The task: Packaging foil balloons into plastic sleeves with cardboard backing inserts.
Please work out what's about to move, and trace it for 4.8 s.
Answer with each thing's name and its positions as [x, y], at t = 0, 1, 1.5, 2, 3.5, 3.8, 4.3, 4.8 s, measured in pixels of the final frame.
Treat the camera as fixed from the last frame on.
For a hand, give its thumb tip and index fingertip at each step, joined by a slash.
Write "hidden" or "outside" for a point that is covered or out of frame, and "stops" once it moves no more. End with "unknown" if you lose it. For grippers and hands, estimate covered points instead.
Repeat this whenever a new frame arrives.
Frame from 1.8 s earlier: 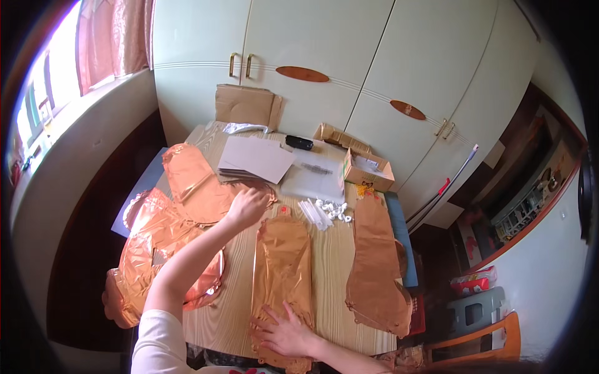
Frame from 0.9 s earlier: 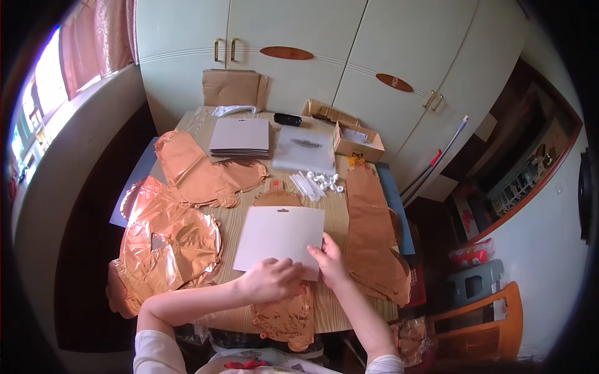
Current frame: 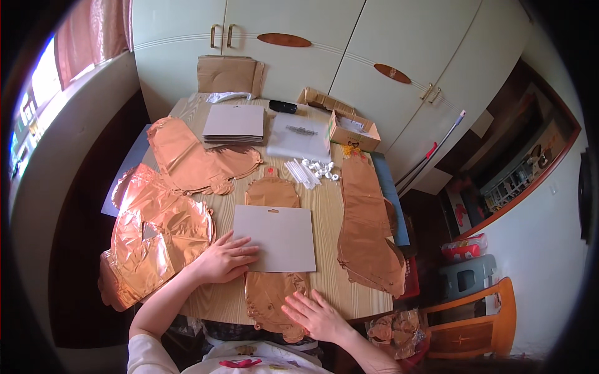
cardboard backing card with printed front: [273, 238] [270, 271] [269, 271] [268, 271] [263, 257] [253, 253] [244, 249] [244, 249]
rose-gold foil balloon: [276, 290] [272, 322] [272, 322] [273, 325] [272, 270] [271, 270] [271, 269] [270, 263]
left hand: [245, 271]/[256, 257] [237, 330]/[257, 301] [239, 329]/[255, 301] [241, 325]/[255, 301] [247, 293]/[242, 290] [247, 291]/[242, 287] [245, 283]/[239, 277] [287, 331]/[285, 293]
right hand: [302, 323]/[283, 307] [305, 339]/[293, 316] [307, 325]/[295, 295] [301, 320]/[295, 295] [294, 291]/[302, 288] [293, 290]/[301, 288] [297, 288]/[293, 272] [298, 287]/[294, 277]

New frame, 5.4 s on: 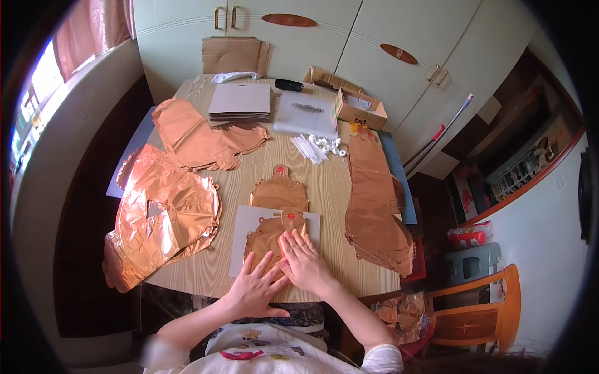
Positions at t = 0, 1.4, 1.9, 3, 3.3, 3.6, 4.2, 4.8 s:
cardboard backing card with printed front: [249, 223] [276, 238] [329, 161] [275, 269] [277, 269] [281, 259] stops
rose-gold foil balloon: [278, 234] [281, 238] hidden [283, 211] [281, 211] [282, 208] stops
right hand: [279, 262]/[284, 237] [313, 219]/[316, 217] [387, 184]/[389, 182] [303, 246]/[308, 231] [293, 225]/[304, 200] [292, 225]/[303, 200] [293, 222]/[302, 199] [296, 204]/[300, 197]

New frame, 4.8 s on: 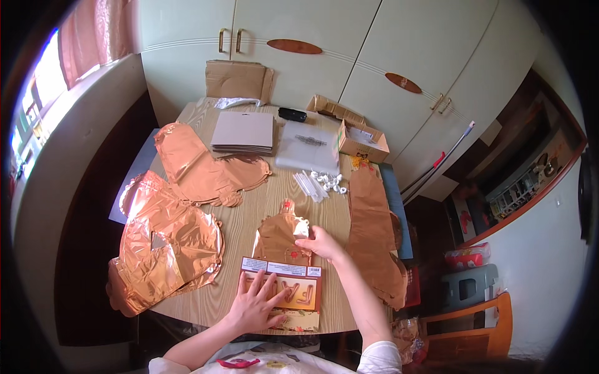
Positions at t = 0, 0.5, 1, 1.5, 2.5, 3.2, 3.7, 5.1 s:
cardboard backing card with printed front: [283, 295] [282, 297] [277, 306] [277, 314] [271, 322] [271, 318] [272, 320] [269, 322]
rose-gold foil balloon: [283, 239] [281, 248] [272, 265] [267, 273] [269, 312] [270, 312] [271, 314] [269, 307]
left hand: [285, 316]/[288, 289] [287, 320]/[288, 293] [283, 331]/[286, 304] [270, 327]/[276, 309] [247, 305]/[265, 288] [253, 316]/[260, 294] [265, 312]/[260, 295] [249, 303]/[237, 272]
right hand: [296, 240]/[300, 232] [293, 259]/[296, 249] [291, 276]/[291, 270] [288, 286]/[288, 279] [296, 305]/[284, 303] [291, 318]/[285, 305] [280, 306]/[279, 288] [280, 312]/[304, 279]

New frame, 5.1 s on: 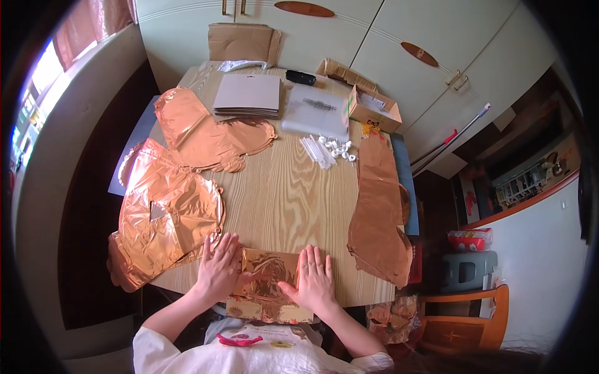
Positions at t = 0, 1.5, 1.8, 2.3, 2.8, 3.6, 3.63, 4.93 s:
cardboard backing card with printed front: [270, 295] [265, 294] [265, 295] [266, 294] [266, 295] [268, 295] [268, 295] [275, 271]
rose-gold foil balloon: [270, 279] [279, 275] [279, 275] [280, 274] [280, 275] [278, 277] [278, 277] [281, 253]
right hand: [281, 283]/[307, 249] [271, 293]/[275, 291] [267, 295]/[273, 288] [275, 292]/[276, 290] [269, 295]/[274, 287] [271, 319]/[274, 301] [271, 320]/[275, 301] [294, 237]/[291, 228]

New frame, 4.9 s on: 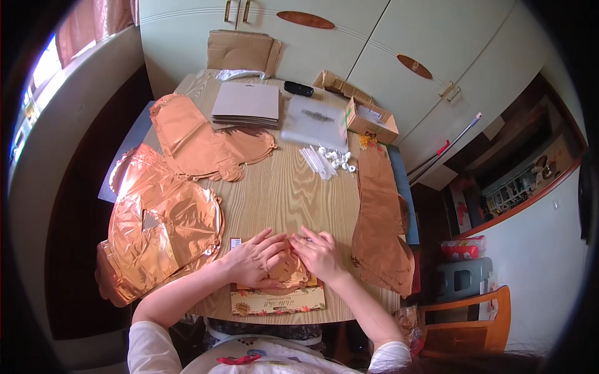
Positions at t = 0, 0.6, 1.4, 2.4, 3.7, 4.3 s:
cardboard backing card with printed front: [277, 285] [278, 288] [277, 290] [277, 281] [393, 297] [306, 272]
rose-gold foil balloon: [284, 266] [283, 263] [276, 263] [281, 266] [277, 276] [242, 285]
left hand: [281, 285]/[287, 251] [279, 285]/[284, 241] [264, 283]/[251, 234] [291, 299]/[294, 259] [285, 316]/[290, 276] [222, 300]/[229, 289]
right hand: [296, 250]/[292, 240] [286, 279]/[299, 237] [290, 289]/[298, 236] [282, 315]/[290, 287] [408, 329]/[412, 332] [338, 264]/[339, 255]

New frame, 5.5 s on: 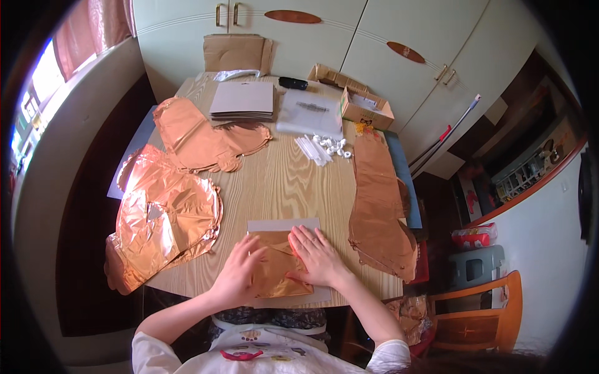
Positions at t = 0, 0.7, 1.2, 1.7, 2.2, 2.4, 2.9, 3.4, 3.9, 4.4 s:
cardboard backing card with printed front: [285, 262] [285, 262] [266, 279] [239, 280] [226, 250] [227, 253] [236, 277] [260, 293] [254, 280] [251, 278]
rose-gold foil balloon: [279, 265] [280, 264] [259, 282] [233, 289] [223, 259] [225, 263] [230, 284] [253, 297] [248, 283] [250, 285]
clear plastic sleeve: hidden hidden hidden hidden [310, 114] [307, 105] [289, 204] [297, 215] [299, 229] [296, 238]
left hand: [263, 276]/[261, 245] [275, 298]/[274, 247] [242, 324]/[236, 317] [231, 310]/[227, 294] [226, 286]/[220, 271] [227, 286]/[220, 270] [229, 306]/[228, 290] [248, 313]/[253, 304] [246, 301]/[249, 292] [251, 304]/[254, 298]
right hand: [287, 275]/[292, 232] [295, 294]/[293, 234] [283, 308]/[263, 249] [291, 145]/[290, 133] [314, 127]/[314, 123] [319, 112]/[316, 112] [282, 232]/[286, 220] [289, 237]/[290, 234] [284, 249]/[285, 249] [278, 260]/[283, 258]

